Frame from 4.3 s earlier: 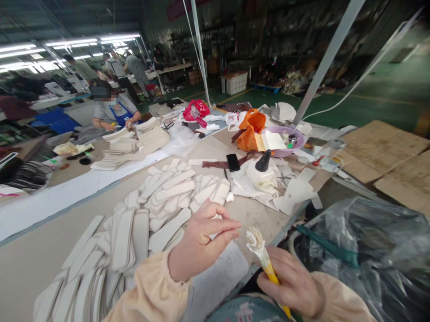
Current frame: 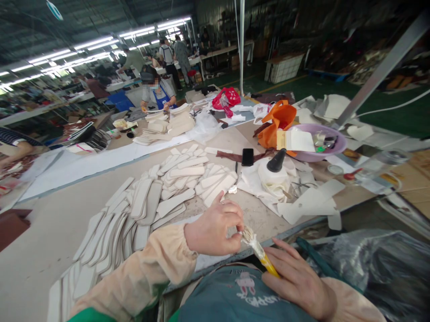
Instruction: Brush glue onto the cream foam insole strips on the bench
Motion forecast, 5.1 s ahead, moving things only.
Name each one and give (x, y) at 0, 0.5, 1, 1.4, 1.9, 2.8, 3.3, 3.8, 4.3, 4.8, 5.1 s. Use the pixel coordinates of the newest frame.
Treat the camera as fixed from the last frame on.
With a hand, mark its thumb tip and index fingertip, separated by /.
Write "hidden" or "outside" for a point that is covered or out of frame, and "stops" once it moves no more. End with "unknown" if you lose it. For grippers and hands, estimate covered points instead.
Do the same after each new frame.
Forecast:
yellow-handled glue brush: (265, 261) (265, 259) (266, 256) (266, 250) (271, 247) (356, 223) (323, 226) (318, 233) (313, 239) (286, 228) (294, 234)
small crumpled white scrap: (232, 189) (232, 189) (232, 189) (232, 189) (232, 189) (232, 189) (232, 189) (235, 187) (239, 186) (269, 213) (275, 221)
left hand: (238, 234)/(241, 235) (237, 233)/(240, 234) (239, 233)/(239, 232) (236, 223)/(239, 225) (224, 203)/(228, 203) (245, 196)/(242, 198) (234, 189)/(233, 191) (233, 192)/(233, 193) (236, 186)/(236, 188) (268, 214)/(271, 217) (272, 225)/(274, 226)
right hand: (273, 278)/(265, 279) (271, 276)/(266, 279) (271, 272)/(266, 275) (271, 266)/(265, 269) (276, 265)/(271, 265) (389, 234)/(371, 231) (332, 245)/(332, 237) unknown

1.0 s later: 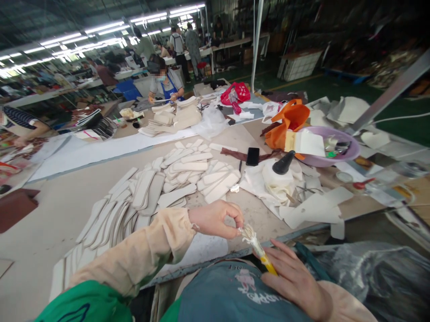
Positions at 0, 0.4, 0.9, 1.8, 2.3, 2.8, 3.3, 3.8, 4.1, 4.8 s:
yellow-handled glue brush: (265, 260) (266, 254) (271, 251) (367, 237) (328, 235) (321, 241) (315, 247) (288, 234) (297, 241) (310, 252)
small crumpled white scrap: (234, 188) (234, 188) (234, 188) (234, 188) (234, 188) (237, 186) (242, 185) (273, 216) (278, 225) (285, 236)
left hand: (240, 234)/(240, 234) (237, 224)/(241, 226) (227, 202)/(230, 203) (248, 197)/(245, 199) (236, 188)/(235, 190) (235, 191)/(235, 191) (239, 185)/(239, 188) (271, 218)/(273, 220) (274, 229)/(276, 230) (284, 245)/(274, 241)
right hand: (270, 277)/(264, 279) (270, 271)/(264, 272) (275, 270)/(270, 269) (404, 253)/(383, 247) (336, 255)/(336, 248) unknown

